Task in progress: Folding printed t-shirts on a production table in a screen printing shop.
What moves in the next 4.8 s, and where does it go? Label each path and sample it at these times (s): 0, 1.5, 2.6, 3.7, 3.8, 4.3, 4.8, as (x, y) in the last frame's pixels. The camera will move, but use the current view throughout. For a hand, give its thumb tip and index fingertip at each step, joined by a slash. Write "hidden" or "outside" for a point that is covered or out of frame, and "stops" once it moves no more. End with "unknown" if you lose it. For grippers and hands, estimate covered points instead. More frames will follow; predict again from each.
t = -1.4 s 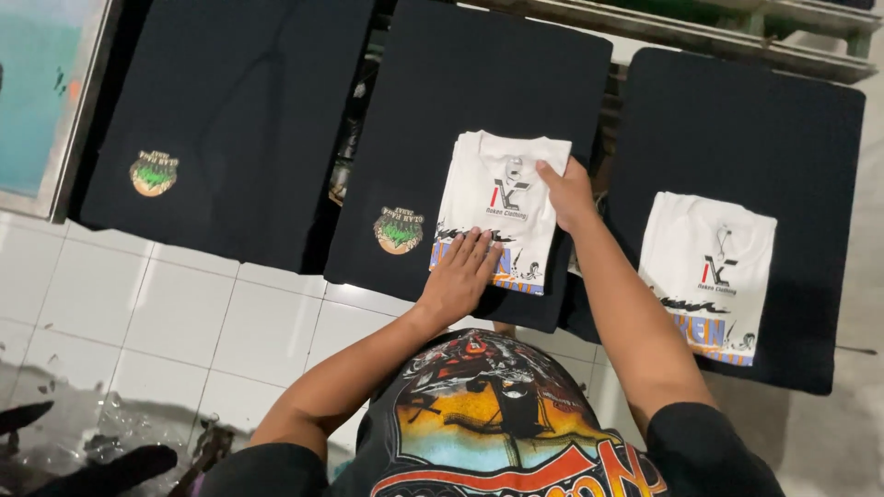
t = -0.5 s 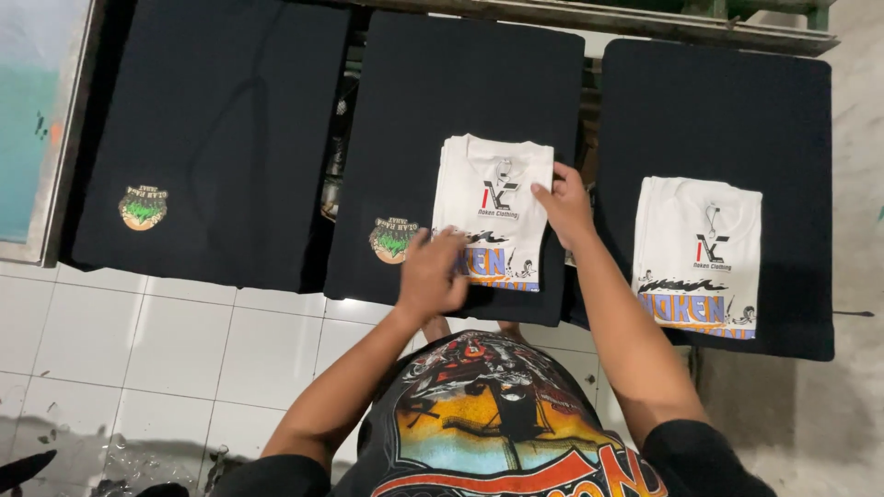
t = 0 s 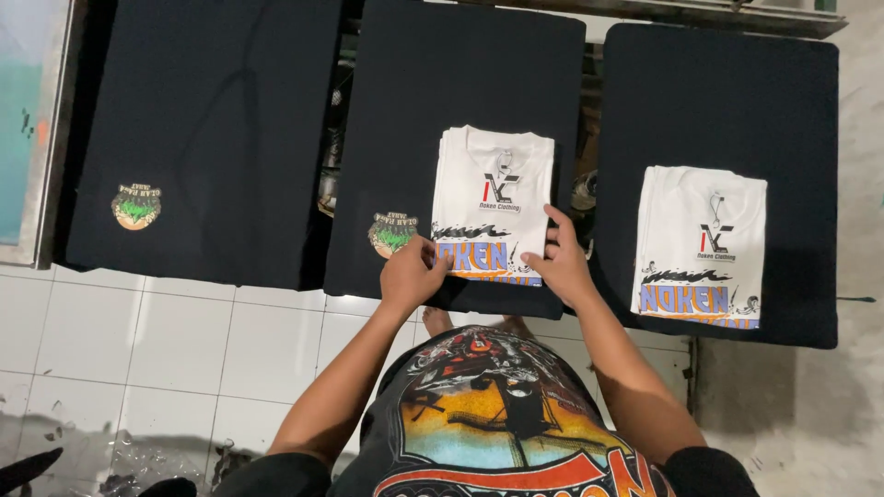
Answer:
left hand: (451, 261)/(436, 256) (468, 216)/(471, 179) (452, 244)/(448, 197) (456, 185)/(451, 151) (460, 180)/(459, 145) (452, 170)/(453, 144) (502, 190)/(518, 159)
right hand: (526, 258)/(548, 212) (533, 217)/(543, 180) (535, 260)/(545, 214) (532, 197)/(539, 159) (532, 191)/(540, 153) (534, 191)/(546, 152) (459, 300)/(453, 255)

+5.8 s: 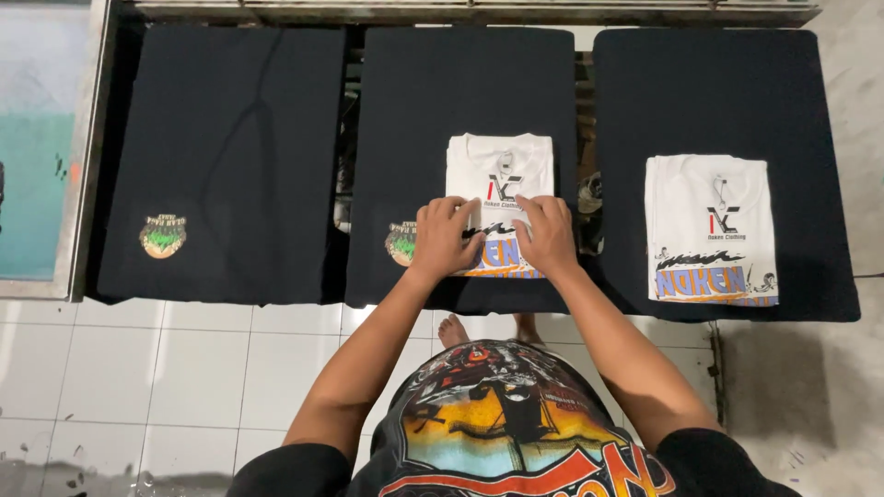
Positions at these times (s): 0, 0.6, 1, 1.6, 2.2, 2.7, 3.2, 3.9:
left hand: (481, 238)/(477, 203) (458, 271)/(461, 267) (481, 271)/(475, 248) (519, 284)/(512, 229) (495, 238)/(476, 188) (498, 246)/(470, 187) (490, 284)/(464, 232) (461, 352)/(424, 340)
right hand: (515, 219)/(518, 198) (536, 271)/(536, 267) (519, 271)/(531, 240) (497, 197)/(506, 151) (512, 201)/(530, 158) (502, 256)/(531, 201) (516, 282)/(541, 231) (535, 332)/(509, 301)

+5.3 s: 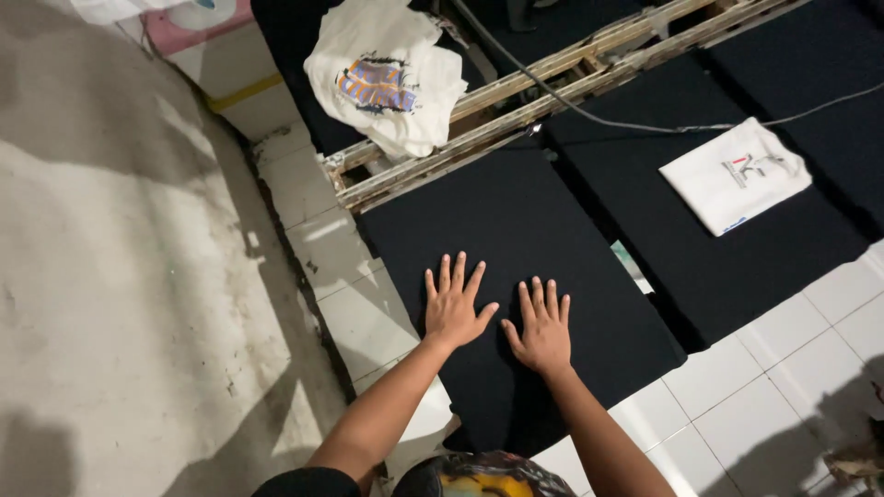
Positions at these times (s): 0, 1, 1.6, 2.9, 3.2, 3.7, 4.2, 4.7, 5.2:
white printed t-shirt with hang tag: (383, 80) (383, 80) (383, 80) (429, 183) (455, 239) (498, 265) (488, 276) (492, 288) (492, 288)
left hand: (496, 305)/(482, 264) (479, 328)/(477, 265) (436, 217)/(446, 201) (490, 246)/(491, 240) (466, 279)/(470, 263) (452, 270)/(460, 256) (496, 242)/(513, 231) (522, 269)/(525, 262) (515, 266)/(527, 264)
right hand: (502, 323)/(522, 285) (498, 300)/(524, 271) (481, 308)/(539, 271) (501, 296)/(533, 261) (507, 304)/(526, 276) (569, 332)/(581, 315) (522, 317)/(562, 323) (523, 313)/(529, 323) (554, 328)/(574, 297)

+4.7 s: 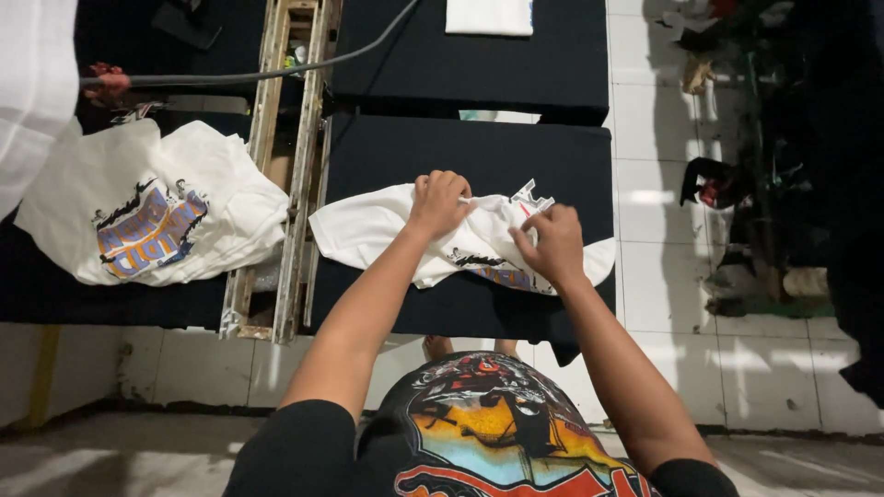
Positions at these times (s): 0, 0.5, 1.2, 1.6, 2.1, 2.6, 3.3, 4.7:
white printed t-shirt with hang tag: (470, 242) (466, 241) (476, 236) (474, 237) (471, 244) (464, 247) (474, 238) (582, 224)
left hand: (471, 204)/(466, 198) (468, 209)/(470, 197) (473, 209)/(473, 194) (470, 209)/(469, 201) (464, 229)/(461, 218) (404, 235)/(410, 230) (445, 266)/(435, 203) (517, 182)/(541, 178)
right hand: (516, 230)/(527, 231) (535, 212)/(520, 178) (532, 217)/(540, 225) (513, 262)/(515, 255) (516, 252)/(514, 226) (539, 251)/(546, 235) (541, 281)/(565, 210) (611, 273)/(610, 280)

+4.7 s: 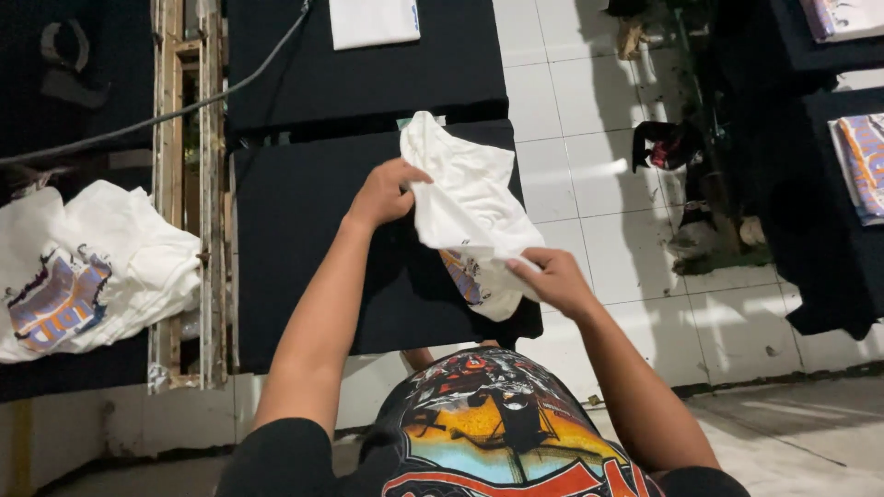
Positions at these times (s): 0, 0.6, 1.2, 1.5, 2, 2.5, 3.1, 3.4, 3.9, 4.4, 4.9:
white printed t-shirt with hang tag: (472, 221) (570, 211) (604, 226) (504, 218) (468, 218) (375, 232) (386, 234) (385, 237) (398, 237) (400, 240) (382, 231)
left hand: (408, 188)/(430, 181) (567, 93)/(570, 88) (542, 71)/(561, 80) (455, 80)/(477, 83) (457, 34)/(461, 34) (256, 134)/(279, 132) (329, 292)/(319, 267) (315, 307)/(296, 283) (330, 344)/(319, 348) (300, 345)/(298, 352) (292, 330)/(294, 332)
right hand: (508, 264)/(513, 271) (702, 224)/(705, 243) (568, 294)/(583, 303) (513, 285)/(524, 293) (474, 293)/(486, 305) (262, 325)/(266, 304) (435, 296)/(434, 284) (478, 285)/(480, 274) (418, 211)/(408, 198) (300, 175)/(275, 175) (290, 127)/(284, 121)

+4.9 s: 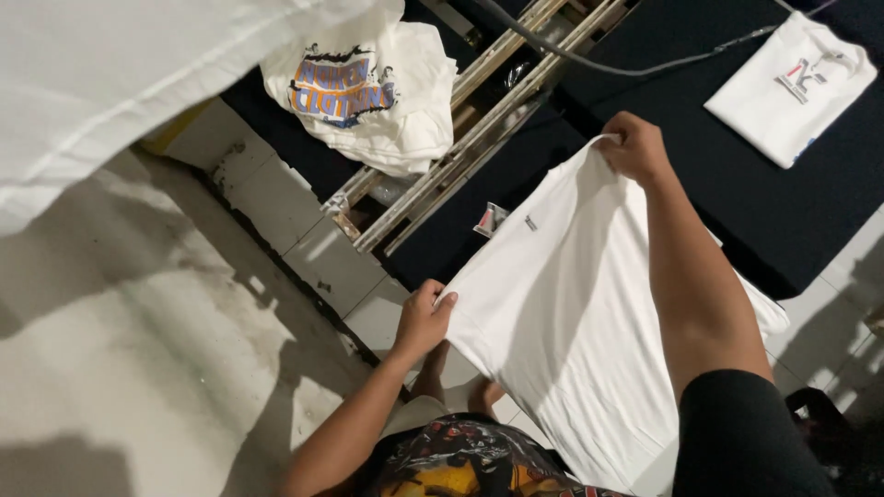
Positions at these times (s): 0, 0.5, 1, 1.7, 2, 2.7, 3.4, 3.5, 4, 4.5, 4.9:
white printed t-shirt with hang tag: (594, 304) (561, 275) (555, 274) (568, 283) (573, 278) (578, 276) (601, 319) (609, 328) (606, 325) (625, 342) (573, 296)
left hand: (452, 296)/(447, 294) (403, 259)/(398, 263) (396, 253)/(387, 251) (394, 271)/(388, 264) (391, 269)/(389, 265) (493, 320)/(501, 301) (634, 458)/(660, 422) (645, 447)/(653, 423) (700, 396)/(708, 416) (733, 368)/(737, 373) (663, 257)/(689, 259)
right hand: (603, 143)/(604, 133) (543, 126)/(546, 118) (540, 119)/(549, 106) (541, 156)/(555, 121) (559, 140)/(562, 113) (658, 365)/(705, 364) (675, 487)/(674, 483) (688, 489)/(690, 484) outside/(654, 475) outside/(695, 479) (591, 442)/(618, 397)

